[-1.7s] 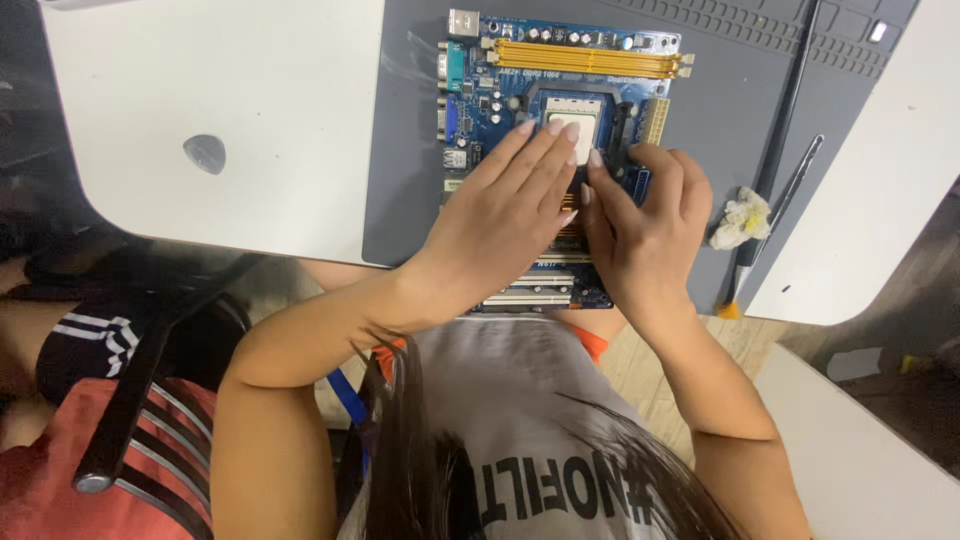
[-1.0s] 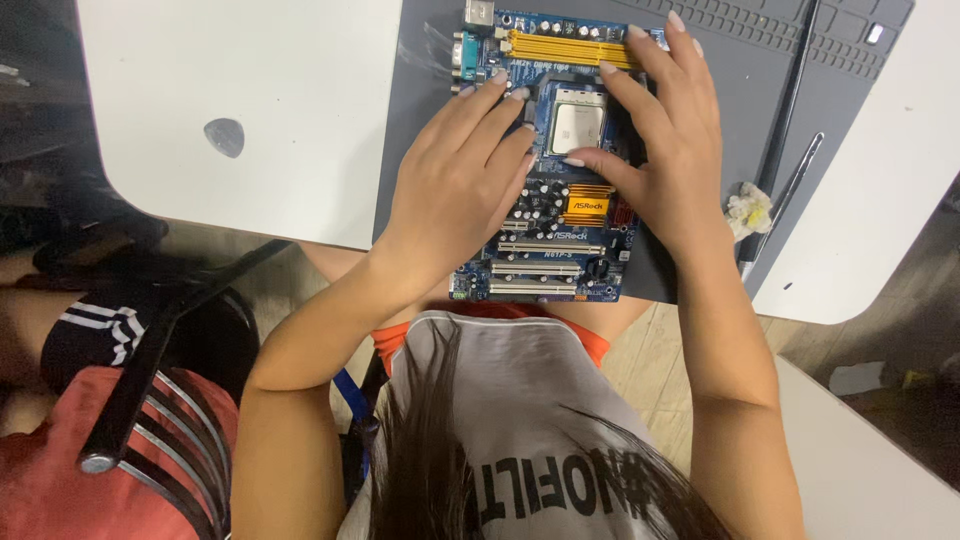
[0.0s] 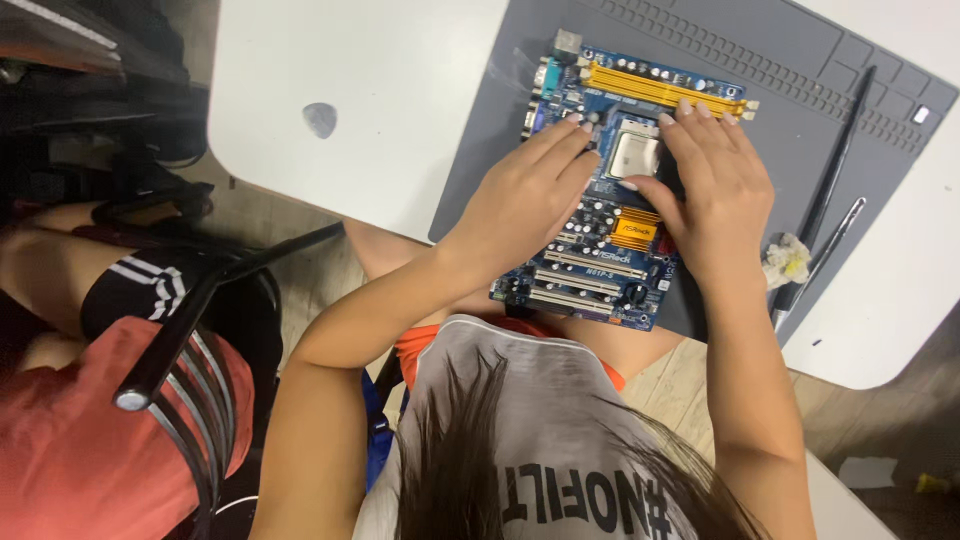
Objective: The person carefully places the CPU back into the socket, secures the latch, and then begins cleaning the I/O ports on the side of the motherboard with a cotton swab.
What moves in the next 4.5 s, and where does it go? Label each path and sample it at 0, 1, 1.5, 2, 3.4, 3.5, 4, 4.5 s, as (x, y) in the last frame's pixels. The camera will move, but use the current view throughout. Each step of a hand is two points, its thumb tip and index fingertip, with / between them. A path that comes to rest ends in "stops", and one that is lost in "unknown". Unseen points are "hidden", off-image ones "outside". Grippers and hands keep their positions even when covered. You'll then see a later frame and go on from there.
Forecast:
blue motherboard: (619, 189) (616, 197) (656, 246) (682, 275) (611, 202) stops
stained white cotton wad: (786, 261) (786, 261) (786, 261) hidden (804, 268) (756, 255) (558, 173) (563, 164)
left hand: (582, 181)/(595, 159) (564, 172)/(528, 128) (576, 280)/(562, 199) (557, 357)/(545, 264) (529, 270)/(479, 308) (534, 274)/(488, 311) (537, 277)/(554, 294) (544, 284)/(551, 281)
right hand: (623, 176)/(664, 122) (696, 177)/(726, 174) (677, 234)/(738, 180) (720, 265)/(800, 188) (793, 265)/(826, 244) (742, 263)/(784, 243) (563, 185)/(555, 178) (567, 164)/(561, 175)

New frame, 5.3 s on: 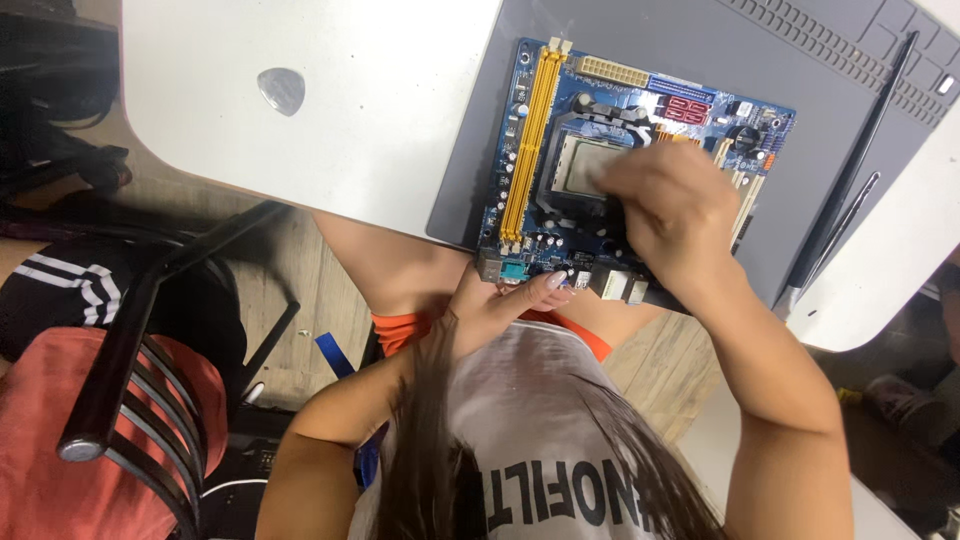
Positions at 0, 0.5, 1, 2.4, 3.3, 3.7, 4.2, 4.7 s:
stained white cotton wad: (595, 175) (587, 146) (589, 192) (570, 133) (558, 184) (604, 156) (593, 150) (608, 179)
right hand: (618, 170)/(593, 187) (607, 143)/(586, 162) (613, 200)/(591, 212) (592, 136)/(574, 157) (588, 186)/(565, 200) (624, 159)/(610, 172) (621, 154)/(596, 171) (629, 183)/(624, 196)

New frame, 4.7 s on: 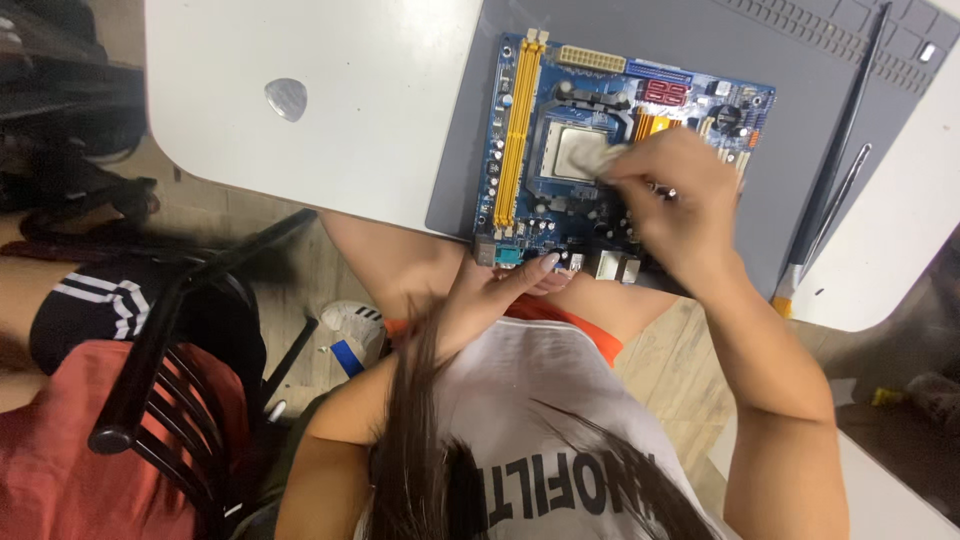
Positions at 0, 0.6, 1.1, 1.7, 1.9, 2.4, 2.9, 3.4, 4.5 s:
stained white cotton wad: (593, 158) (801, 186) (794, 219) stops
left hand: (558, 260)/(560, 267) (559, 262)/(562, 273) (536, 285)/(532, 306) (480, 268)/(468, 287) (498, 279)/(491, 303) (606, 286)/(622, 278) (591, 303)/(594, 295) (254, 299)/(169, 303) (511, 251)/(504, 246)
right hand: (613, 161)/(608, 172) (808, 209)/(806, 205) (776, 270)/(764, 272) (686, 300)/(690, 276) (657, 308)/(651, 282) (661, 303)/(668, 303) (676, 311)/(672, 305) (607, 307)/(616, 279) (620, 321)/(611, 305)

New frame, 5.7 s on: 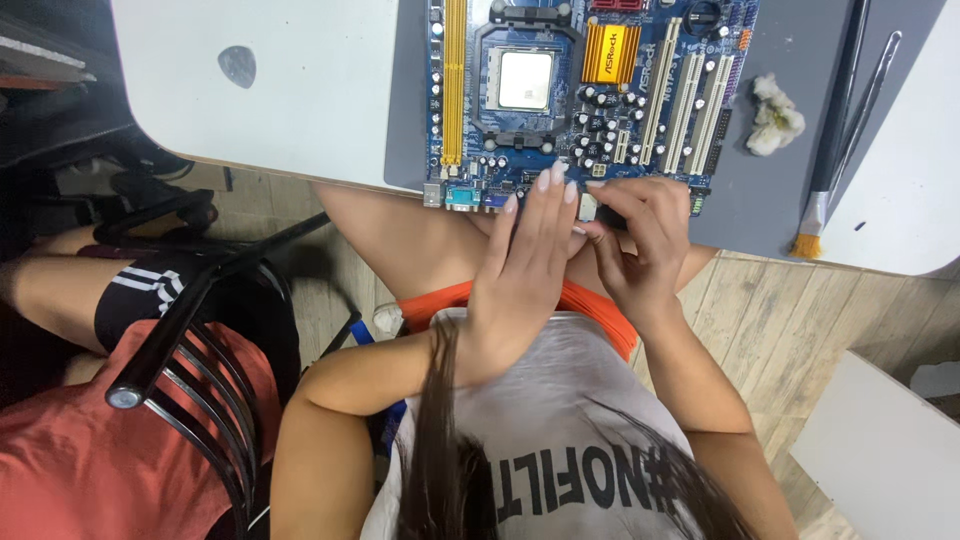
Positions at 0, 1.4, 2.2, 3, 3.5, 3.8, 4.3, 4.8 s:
blue motherboard: (585, 85) (580, 94) (574, 92) (589, 113) (570, 103) (551, 125) (581, 203) (613, 226)
left hand: (572, 239)/(576, 185) (469, 196)/(421, 169) (443, 188)/(408, 161) (393, 113)/(368, 43) (508, 179)/(480, 123) (491, 217)/(468, 161) (501, 286)/(485, 222) (545, 334)/(531, 260)
right hand: (577, 219)/(593, 188) (727, 114)/(772, 81) (706, 118)/(728, 94) (672, 237)/(656, 247) (611, 248)/(622, 201) (692, 247)/(680, 202) (761, 191)/(756, 179) (717, 216)/(710, 196)

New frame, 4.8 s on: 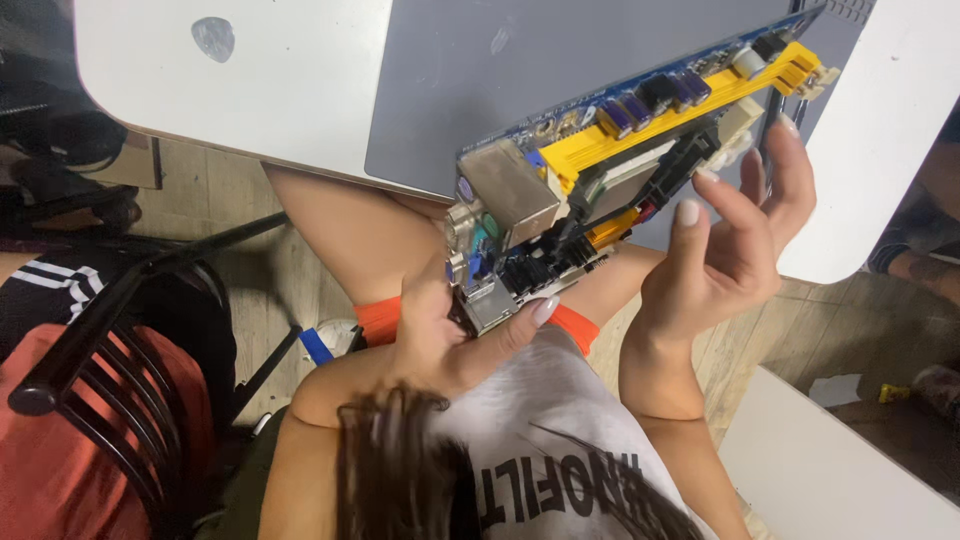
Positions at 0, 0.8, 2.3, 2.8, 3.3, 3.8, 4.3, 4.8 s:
blue motherboard: (607, 202) (574, 188) (500, 189) (451, 164) (408, 158) (506, 169) (585, 184) (589, 194)
black-handled brush with orange bristles: (774, 112) (774, 112) (838, 171) (832, 276) (764, 333) (722, 323) (836, 405) (919, 307)
left hand: (545, 303)/(529, 235) (522, 294)/(500, 238) (461, 289)/(439, 250) (441, 268)/(405, 228) (407, 274)/(321, 247) (476, 271)/(433, 200) (522, 286)/(481, 279) (522, 294)/(484, 304)
right hand: (695, 199)/(687, 184) (817, 177)/(754, 188) (876, 154)/(880, 145) (768, 250)/(786, 262) (753, 289)/(750, 299) (687, 293)/(692, 310) (801, 397)/(820, 370) outside/(902, 294)

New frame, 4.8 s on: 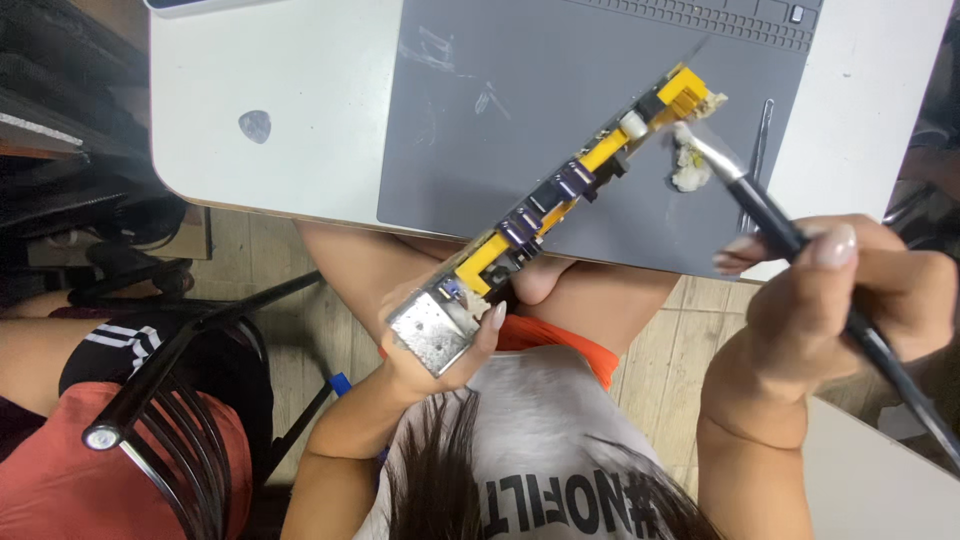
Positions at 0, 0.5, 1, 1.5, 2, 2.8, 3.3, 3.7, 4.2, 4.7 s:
blue motherboard: (549, 213) (556, 220) (558, 221) (562, 229) (552, 229) (545, 227) (514, 194) (550, 192) (579, 189) (584, 189)
black-handled brush with orange bristles: (810, 270) (766, 358) (806, 312) (787, 338) (792, 309) (801, 272) (734, 322) (659, 352) (675, 371) (695, 381)
left hand: (500, 305)/(467, 316) (499, 303)/(478, 255) (498, 316)/(465, 256) (497, 306)/(473, 261) (489, 306)/(464, 255) (490, 306)/(470, 253) (479, 305)/(464, 287) (507, 300)/(486, 305) (514, 311)/(483, 243) (513, 318)/(477, 243)
right hand: (841, 239)/(821, 268) (767, 331)/(753, 358) (812, 261)/(772, 276) (801, 311)/(738, 303) (779, 257)/(787, 310) (815, 231)/(772, 290) (733, 294)/(727, 314) (623, 320)/(666, 347) (630, 333)/(659, 346) (659, 392)/(684, 399)

